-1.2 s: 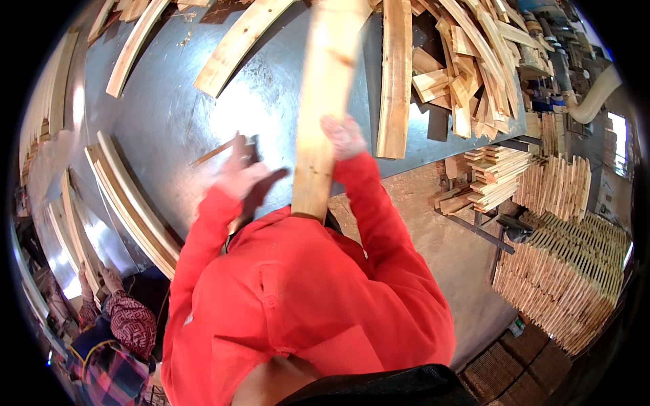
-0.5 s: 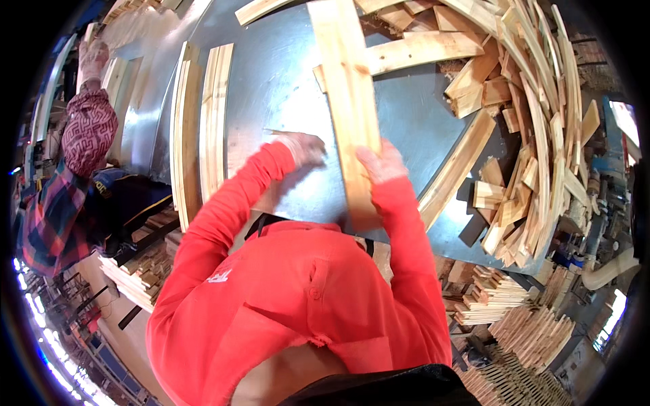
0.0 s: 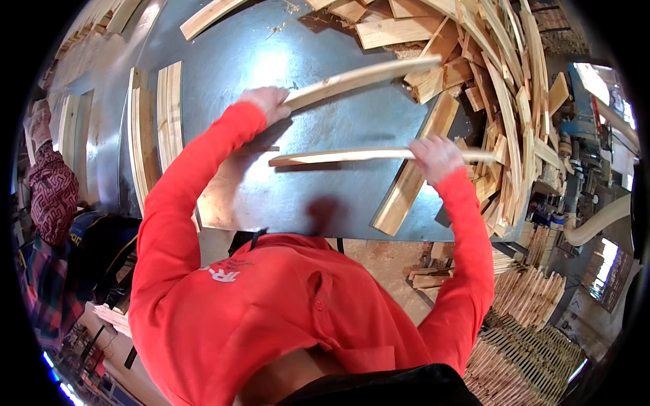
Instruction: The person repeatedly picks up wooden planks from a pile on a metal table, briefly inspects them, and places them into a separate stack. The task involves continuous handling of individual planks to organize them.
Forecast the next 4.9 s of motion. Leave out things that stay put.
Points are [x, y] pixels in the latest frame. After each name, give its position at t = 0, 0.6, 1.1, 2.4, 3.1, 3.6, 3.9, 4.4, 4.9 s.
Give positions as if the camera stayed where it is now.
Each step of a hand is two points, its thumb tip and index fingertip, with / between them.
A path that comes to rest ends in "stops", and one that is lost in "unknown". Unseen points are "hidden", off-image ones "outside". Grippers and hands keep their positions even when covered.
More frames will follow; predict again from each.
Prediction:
knotty wooden plank: [376, 155] [424, 154] [351, 143] [216, 148] [158, 169] [157, 149] stops
broad pale wooden plank: [361, 77] [234, 100] [103, 136] [108, 198] hidden hidden hidden hidden hidden
tan wooden plank: [414, 167] [426, 151] [328, 144] [195, 156] [146, 173] [149, 148] stops
bundle of long wooden planks: [142, 142] [142, 142] [142, 142] [148, 179] [143, 172] [137, 121] stops
streaked wooden plank: [171, 117] [171, 117] [171, 117] [153, 167] [145, 172] [144, 164] [144, 158] [144, 149] [144, 149]
golden wooden plank: hidden hidden hidden hidden [97, 191] [91, 241] [42, 219] [90, 126] [96, 70]
reddish-grained wooden plank: [215, 13] [215, 13] [215, 13] [215, 13] [215, 13] [215, 13] [215, 13] [215, 13] outside
left hand: [287, 114]/[283, 104] [215, 190]/[207, 171] [111, 174]/[105, 177] [160, 177]/[141, 160] [149, 244]/[148, 253] [128, 330]/[127, 290] [78, 161]/[69, 161] [104, 151]/[97, 147] [224, 20]/outside
right hand: [414, 159]/[414, 151] [395, 182]/[424, 185] [332, 213]/[354, 195] [209, 184]/[209, 182] [135, 87]/[136, 66] [121, 67]/[137, 53] [211, 86]/[216, 78] [284, 127]/[284, 111] outside

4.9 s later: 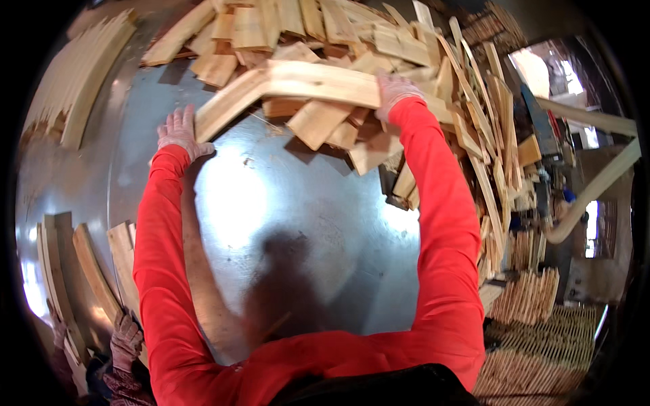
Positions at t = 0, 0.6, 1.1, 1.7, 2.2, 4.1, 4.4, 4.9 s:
reddish-grained wooden plank: [234, 101] [272, 249] [272, 263] [272, 263] [279, 358] [267, 320] [273, 337] [260, 309]
long pale wooden plank: [340, 85] [245, 246] [246, 230] [222, 238] [198, 340] [270, 314] [249, 318] [246, 300]
wide light wooden plank: hidden [344, 100] [343, 90] [345, 253] [367, 295] [315, 311] [331, 320] [288, 310]
long grained wooden plank: hidden hidden hidden [349, 203] [386, 296] stops
left hand: [202, 150]/[189, 105] [268, 279]/[276, 275] [249, 251]/[249, 245] [240, 252]/[229, 251] [258, 353]/[249, 339] [270, 316]/[268, 309] [246, 327]/[247, 312] [284, 307]/[234, 301]
right hand: [378, 105]/[383, 69] [262, 195]/[278, 169] [361, 84]/[351, 92] [376, 292]/[400, 274] [283, 349]/[270, 297] [309, 325]/[311, 291] [329, 322]/[312, 310] [297, 345]/[294, 308]

